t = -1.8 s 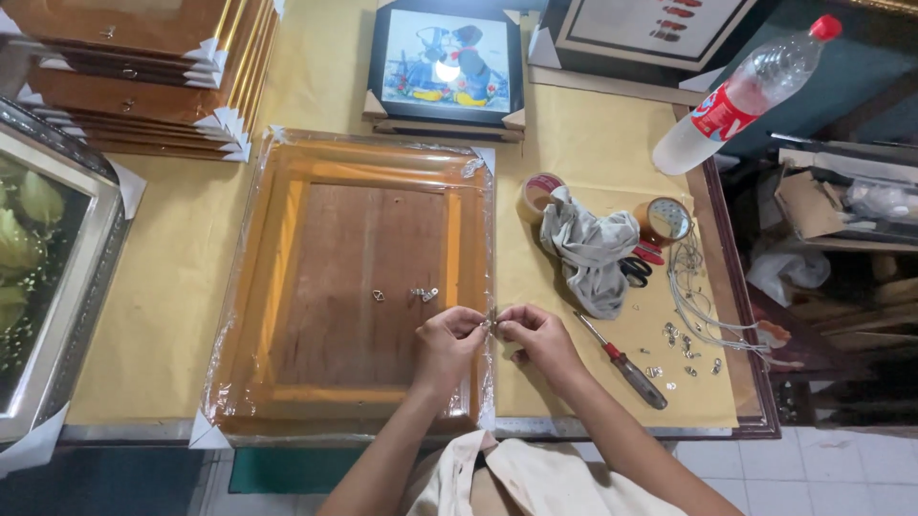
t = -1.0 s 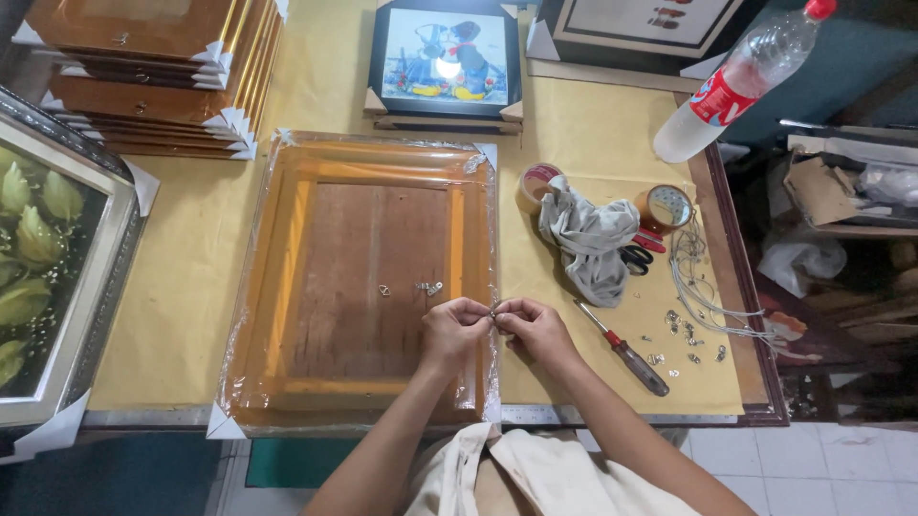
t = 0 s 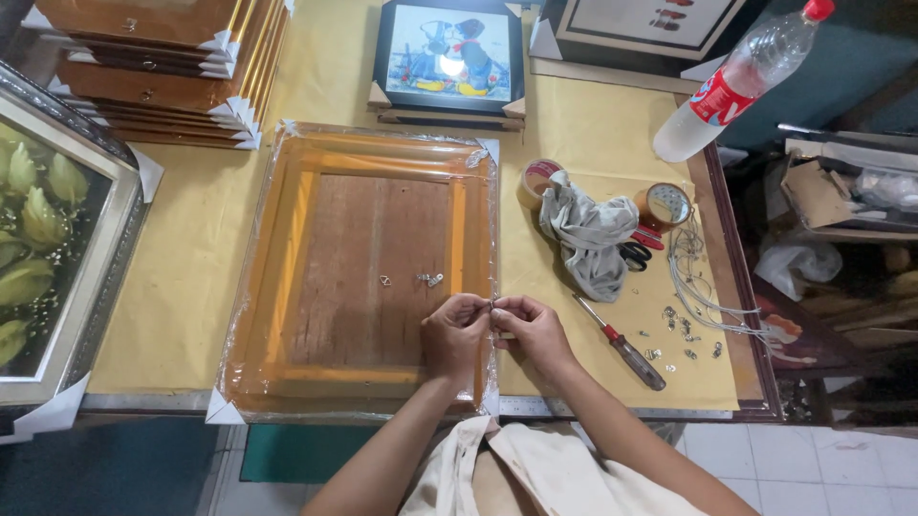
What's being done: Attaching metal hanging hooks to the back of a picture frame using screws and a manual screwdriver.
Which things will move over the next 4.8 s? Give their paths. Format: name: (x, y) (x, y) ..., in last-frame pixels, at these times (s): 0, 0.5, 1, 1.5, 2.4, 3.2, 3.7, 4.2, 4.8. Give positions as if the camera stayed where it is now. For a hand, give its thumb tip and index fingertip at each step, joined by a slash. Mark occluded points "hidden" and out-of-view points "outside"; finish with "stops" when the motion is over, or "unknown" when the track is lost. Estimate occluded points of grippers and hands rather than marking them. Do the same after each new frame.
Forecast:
right hand: (489, 314)/(494, 304) (488, 308)/(488, 305) (497, 303)/(488, 312) (493, 302)/(490, 301) (501, 298)/(494, 308) (492, 306)/(488, 311) (490, 310)/(489, 309) (493, 308)/(493, 302) (495, 302)/(487, 314)

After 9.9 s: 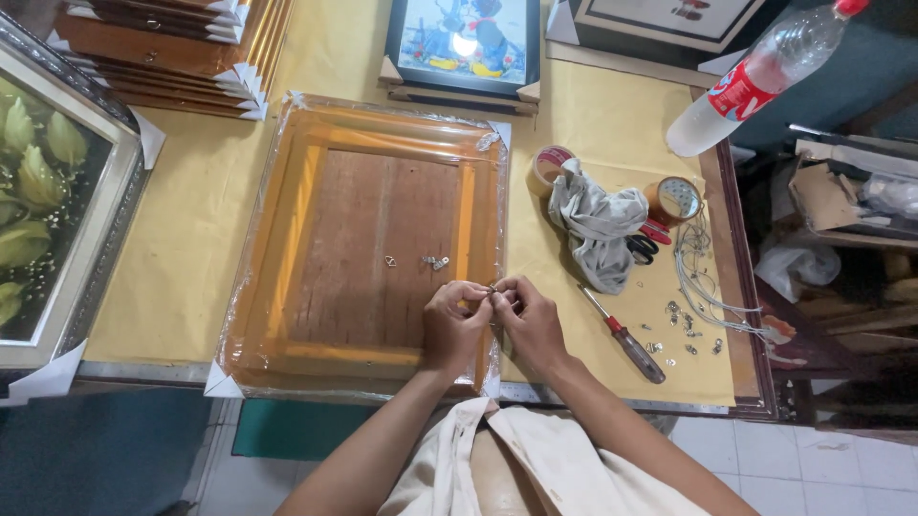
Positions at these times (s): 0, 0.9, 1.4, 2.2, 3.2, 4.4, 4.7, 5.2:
right hand: (496, 297)/(495, 292) (493, 294)/(490, 292) (500, 287)/(495, 295) (493, 301)/(497, 288) (503, 308)/(510, 298) (489, 296)/(494, 292) (509, 286)/(496, 296) (573, 319)/(575, 300)

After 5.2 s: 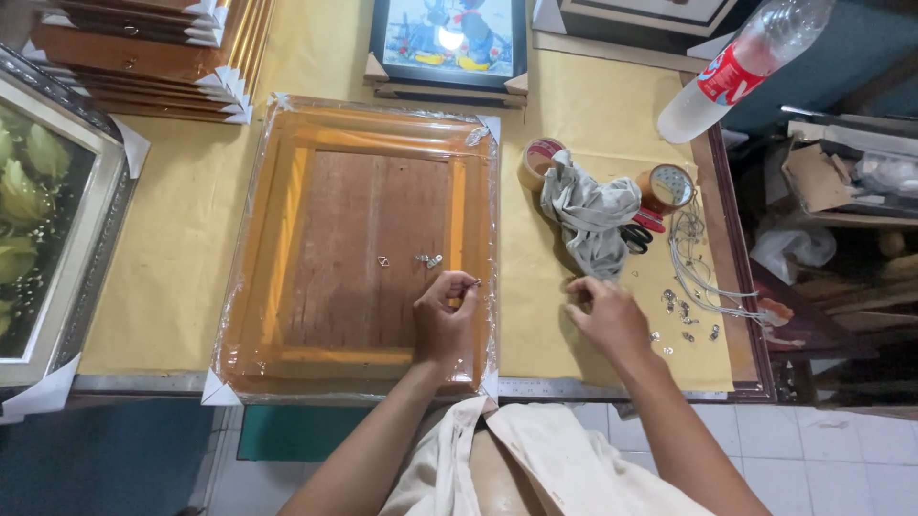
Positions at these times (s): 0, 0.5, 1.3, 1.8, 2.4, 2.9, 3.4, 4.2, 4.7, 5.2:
screwdriver with red and dark handle: (610, 323) (604, 322) (562, 297) (556, 290) (539, 274) (536, 275) (533, 277) (530, 278) stops
right hand: (569, 311)/(571, 292) (598, 336)/(606, 316) (581, 314)/(571, 292) (564, 294)/(557, 274) (550, 278)/(543, 253) (546, 279)/(540, 256) (540, 280)/(533, 260) (538, 280)/(533, 260) (537, 274)/(534, 253) (532, 276)/(527, 256)

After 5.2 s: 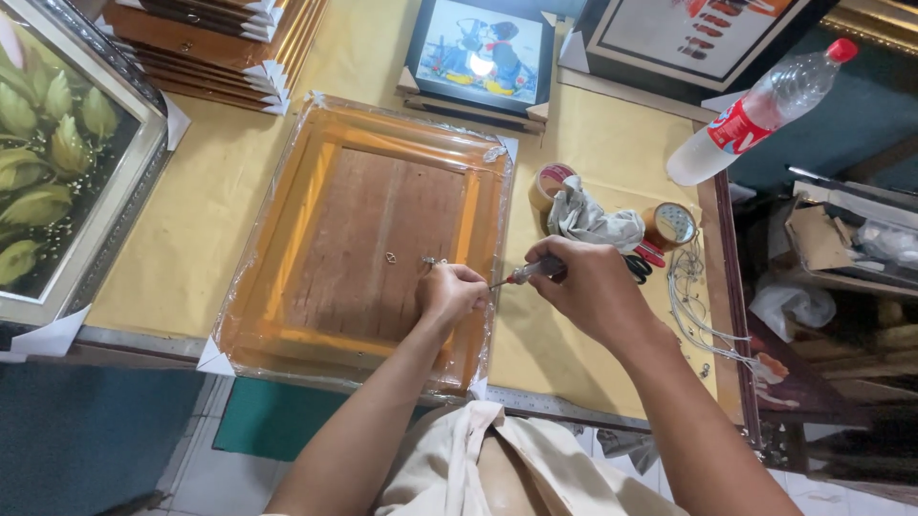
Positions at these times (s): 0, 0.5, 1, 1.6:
screwdriver with red and dark handle: (528, 272) (527, 274) (519, 273) (506, 272)
right hand: (533, 281)/(530, 263) (537, 278)/(530, 262) (539, 279)/(526, 268) (504, 255)/(535, 263)

